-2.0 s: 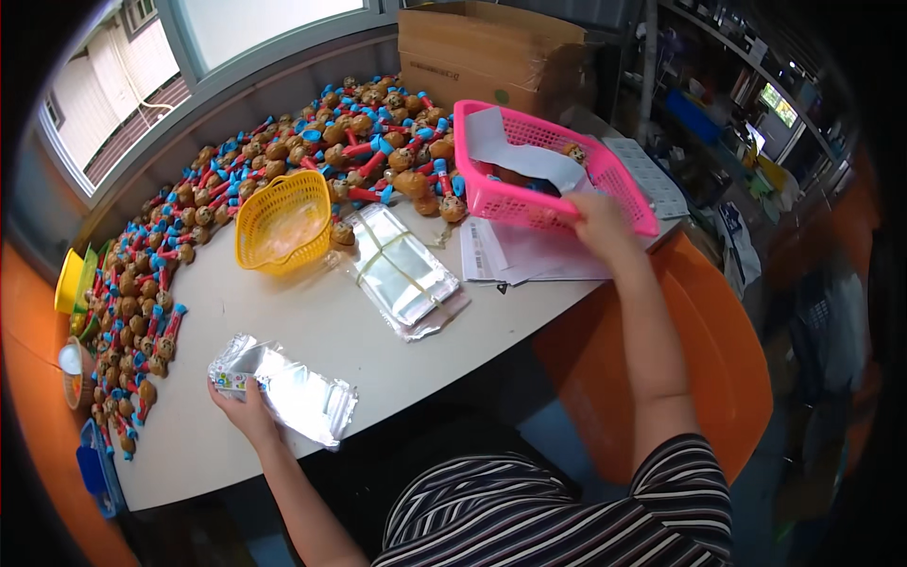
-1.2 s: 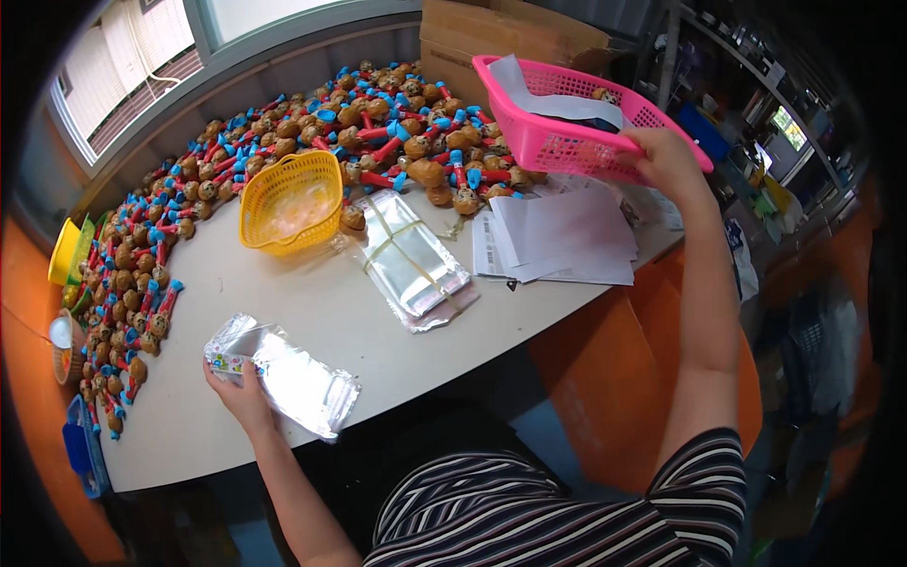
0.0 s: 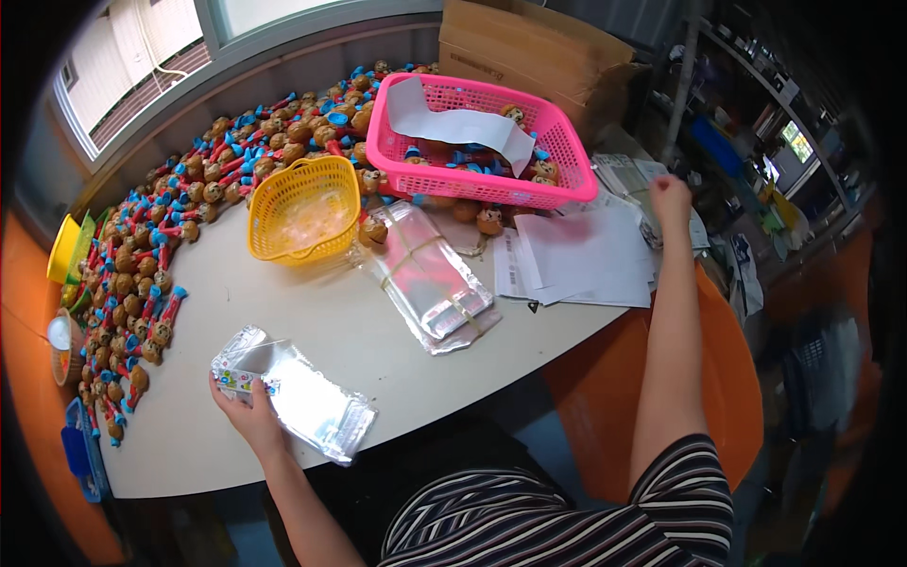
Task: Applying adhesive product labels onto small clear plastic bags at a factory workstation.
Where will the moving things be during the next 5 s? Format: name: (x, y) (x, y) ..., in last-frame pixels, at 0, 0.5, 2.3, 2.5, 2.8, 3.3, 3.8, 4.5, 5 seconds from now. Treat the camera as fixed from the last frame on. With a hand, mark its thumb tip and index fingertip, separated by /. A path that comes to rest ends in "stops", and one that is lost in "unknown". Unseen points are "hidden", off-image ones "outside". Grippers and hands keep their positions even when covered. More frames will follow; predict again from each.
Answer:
loose stack of clear plastic bags: (296, 393) (266, 391) (238, 400) (237, 414) (237, 414) (237, 414) (235, 410) (233, 383) (212, 380)
sheet of barcode labels: (677, 210) hidden hidden (640, 117) (366, 308) (388, 327) (436, 312) (399, 333) (399, 333)
clear plastic bag with printed header: hidden hidden hidden hidden hidden (284, 374) (297, 384) (297, 384) (285, 394)
left hand: (256, 378)/(216, 369) (238, 369)/(197, 359) (273, 392)/(222, 387) (274, 418)/(223, 411) (280, 428)/(228, 425) (364, 382)/(317, 358) (305, 412)/(243, 392) (287, 413)/(232, 392) (241, 428)/(215, 421)
right hand: (641, 187)/(650, 183) (626, 198)/(633, 185) unknown

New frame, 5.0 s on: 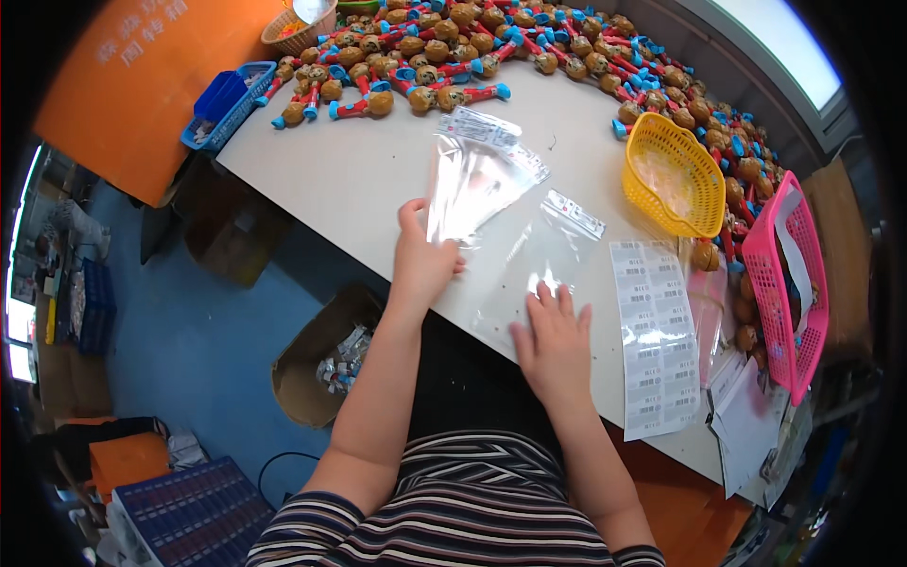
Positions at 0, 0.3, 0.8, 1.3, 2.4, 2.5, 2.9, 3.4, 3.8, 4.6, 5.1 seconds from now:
loose stack of clear plastic bags: (471, 181) (424, 175) (433, 195) stops
sheet of barcode labels: (656, 337) (656, 337) (647, 337) (628, 315) (603, 327) (603, 330) (598, 330) (592, 334) (584, 331) (576, 334) (565, 338)
clear plastic bag with printed header: (540, 272) (547, 277) (557, 264) stops
left hand: (445, 241)/(422, 209) (416, 230)/(381, 199) (488, 262)/(462, 216) (612, 301)/(618, 296) (594, 323)/(605, 315) (589, 324)/(597, 316) (583, 323)/(590, 315) (579, 326)/(581, 318) (569, 319)/(571, 311) (563, 319)/(565, 308) (561, 312)/(565, 298)
right hand: (514, 333)/(531, 298) (543, 334)/(550, 305) (682, 356)/(704, 349) (667, 377)/(663, 373) (604, 357)/(615, 337) (600, 357)/(611, 339) (597, 360)/(601, 345) (591, 352)/(601, 343) (585, 354)/(591, 347) (588, 347)/(598, 333) (574, 357)/(579, 350)

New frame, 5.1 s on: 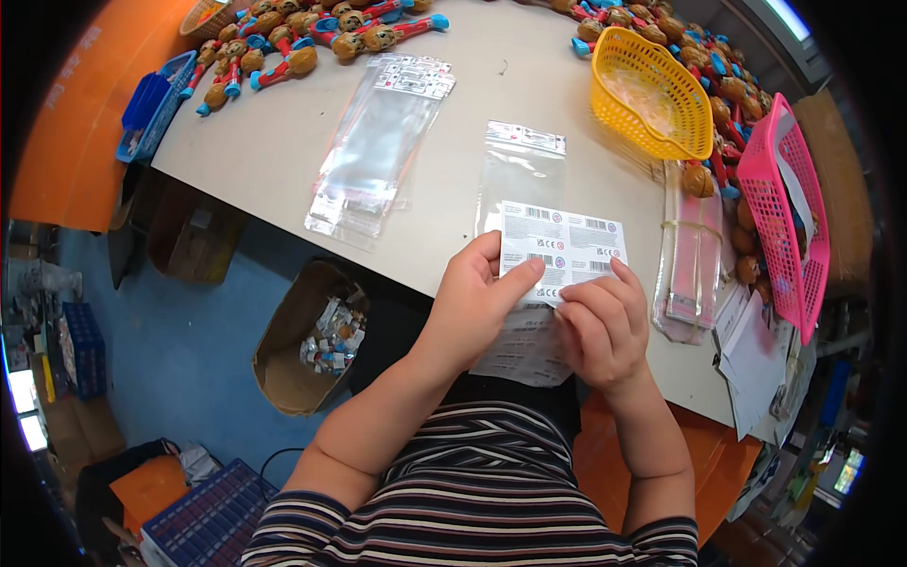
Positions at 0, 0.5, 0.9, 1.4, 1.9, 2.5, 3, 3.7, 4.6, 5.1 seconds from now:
sheet of barcode labels: (547, 291) (511, 277) (488, 360) (500, 335) (503, 334) (505, 331) (501, 323) (474, 237) (488, 263) (493, 264)
clear plastic bag with printed header: (520, 196) (520, 196) (520, 196) (520, 196) (520, 196) (520, 196) (525, 198) (607, 208) stops
white barcode sticker: hidden (534, 384) (527, 229) (523, 233) (522, 236) (617, 207) stops
left hand: (538, 260)/(541, 242) (474, 249)/(476, 216) (483, 339)/(476, 329) (492, 316)/(481, 304) (492, 318)/(480, 303) (491, 312)/(485, 299) (480, 299)/(476, 292) (421, 208)/(441, 200) (458, 228)/(466, 236) (461, 223)/(468, 223)
right hand: (560, 311)/(565, 302) (577, 359)/(577, 359) (560, 213)/(558, 218) (552, 211)/(557, 222) (552, 215)/(555, 221) (548, 230)/(545, 184) (543, 248)/(535, 203) (489, 294)/(487, 242) (498, 264)/(507, 254) (502, 265)/(505, 247)

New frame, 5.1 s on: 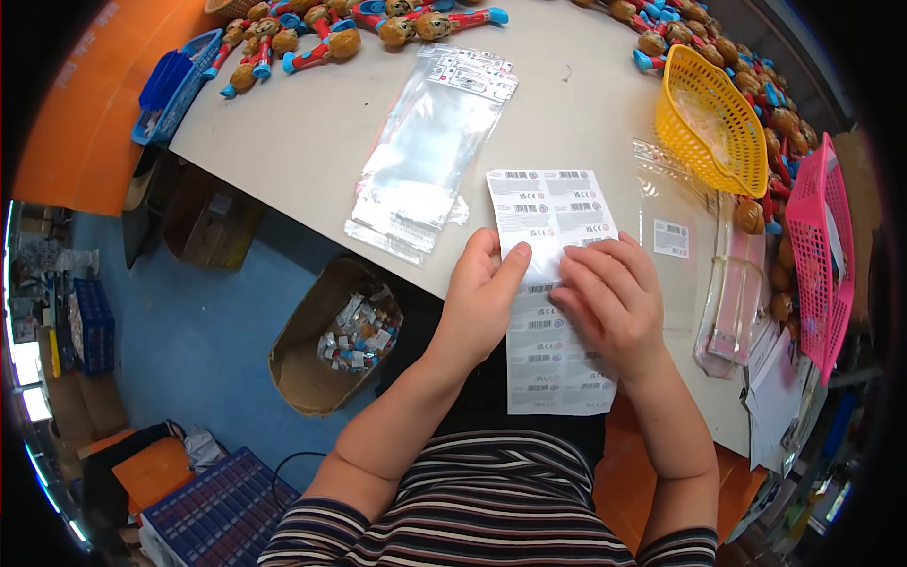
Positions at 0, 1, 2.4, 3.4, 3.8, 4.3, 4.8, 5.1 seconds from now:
sheet of barcode labels: (554, 291) (536, 308) (490, 409) (535, 369) (535, 369) (537, 377) (524, 378) (525, 363)
clear plastic bag with printed header: hidden hidden (576, 246) (576, 246) (576, 246) (576, 246) (587, 250) (590, 221)
white barcode sticker: hidden (609, 120) (588, 252) (585, 249) (585, 248) (594, 242) (588, 253) (577, 189)
left hand: (523, 243)/(527, 242) (507, 310)/(519, 282) (525, 361)/(496, 349) (533, 335)/(543, 311) (532, 335)/(545, 309) (528, 337)/(549, 308) (535, 338)/(552, 305) (528, 308)/(529, 278)
right hand: (563, 293)/(571, 276) (595, 234)/(619, 151) (612, 245)/(614, 252) (607, 241)/(610, 247) (603, 243)/(608, 247) (558, 310)/(561, 245) (608, 256)/(632, 221) (628, 247)/(634, 219)

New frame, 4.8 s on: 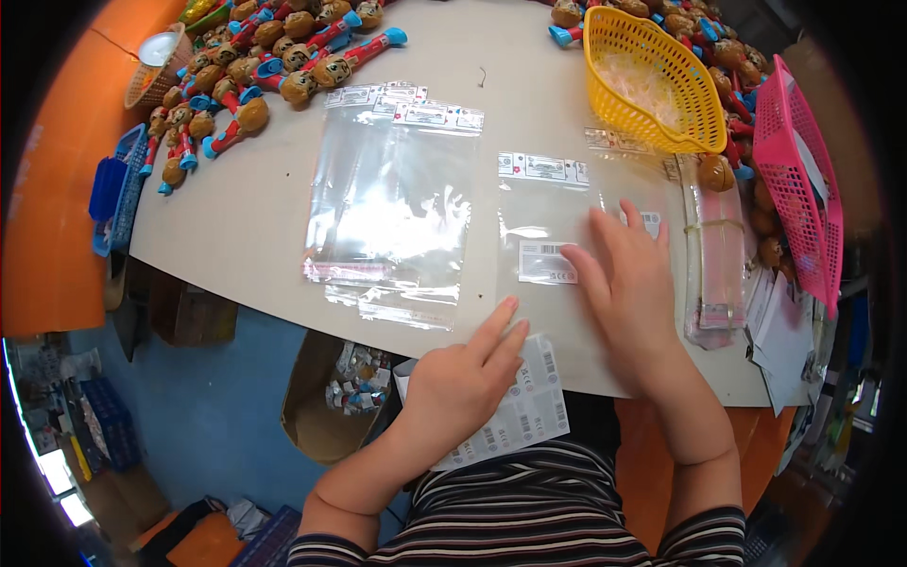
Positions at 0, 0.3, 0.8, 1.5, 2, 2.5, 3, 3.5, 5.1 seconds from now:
sheet of barcode labels: (510, 407) (504, 397) (506, 321) (527, 307) (520, 297) (489, 414) (436, 422) (446, 416) (462, 424)
clear plastic bag with printed header: (547, 258) (542, 228) (650, 241) stops
clear plastic bag with printed header: hidden hidden hidden hidden hidden (434, 222) (521, 251) (524, 244) (524, 244)
white barcode sticker: (548, 262) (520, 199) (653, 245) stops
white barcode sticker: hidden hidden hidden hidden hidden (409, 178) (527, 192) (534, 251) (533, 251)
left hand: (513, 364)/(521, 329) (494, 342)/(487, 313) (397, 291)/(396, 290) (506, 308)/(517, 292) (494, 297)/(498, 275) (418, 417)/(439, 412) (519, 375)/(527, 351) (509, 364)/(527, 334) (500, 374)/(525, 335)
right hand: (570, 261)/(587, 216) (588, 246)/(588, 215) (596, 292)/(614, 218) (590, 279)/(603, 229) (547, 353)/(544, 346) (462, 261)/(462, 186) (568, 307)/(567, 206) (561, 233)/(566, 233) (554, 299)/(538, 233)

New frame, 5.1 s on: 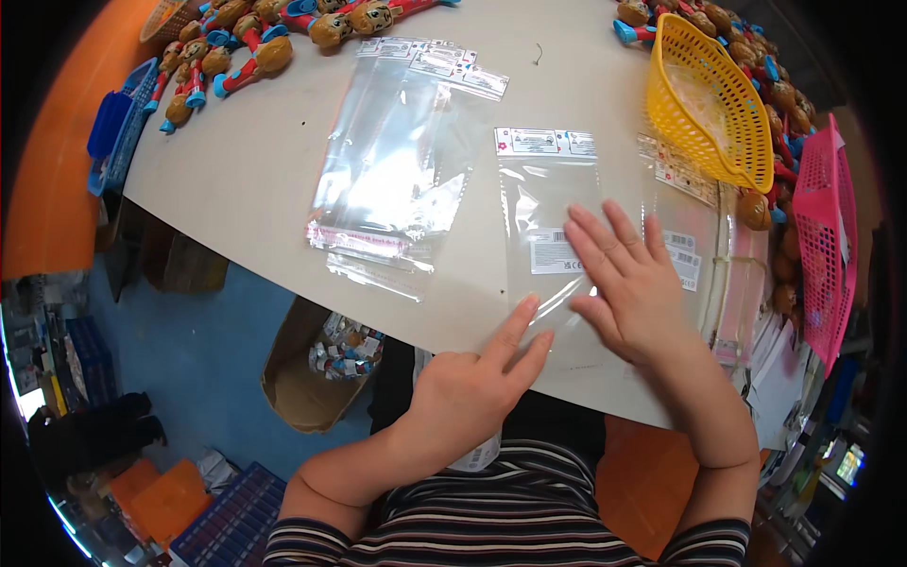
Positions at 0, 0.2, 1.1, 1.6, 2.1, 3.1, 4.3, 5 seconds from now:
sheet of barcode labels: (456, 422) (453, 417) (438, 427) (476, 397) (514, 362) (449, 348) (453, 481) (474, 425)
clear plastic bag with printed header: (553, 244) (553, 244) (616, 224) (715, 280) stops
white barcode sticker: (558, 251) (558, 251) (639, 220) (723, 288) stops
white barcode sticker: hidden hidden hidden hidden hidden (707, 129) (553, 204) (538, 231)
left hand: (503, 375)/(536, 339) (509, 371)/(540, 337) (376, 321)/(369, 295) (352, 327)/(323, 315) (461, 334)/(475, 302) (388, 367)/(400, 343) (526, 444)/(495, 427) (477, 383)/(519, 343)
right hand: (572, 305)/(568, 232) (578, 276)/(586, 218) (661, 240)/(673, 219) (501, 450)/(549, 314) (569, 349)/(614, 303) (634, 296)/(697, 190) (585, 197)/(587, 198) (571, 217)/(573, 220)

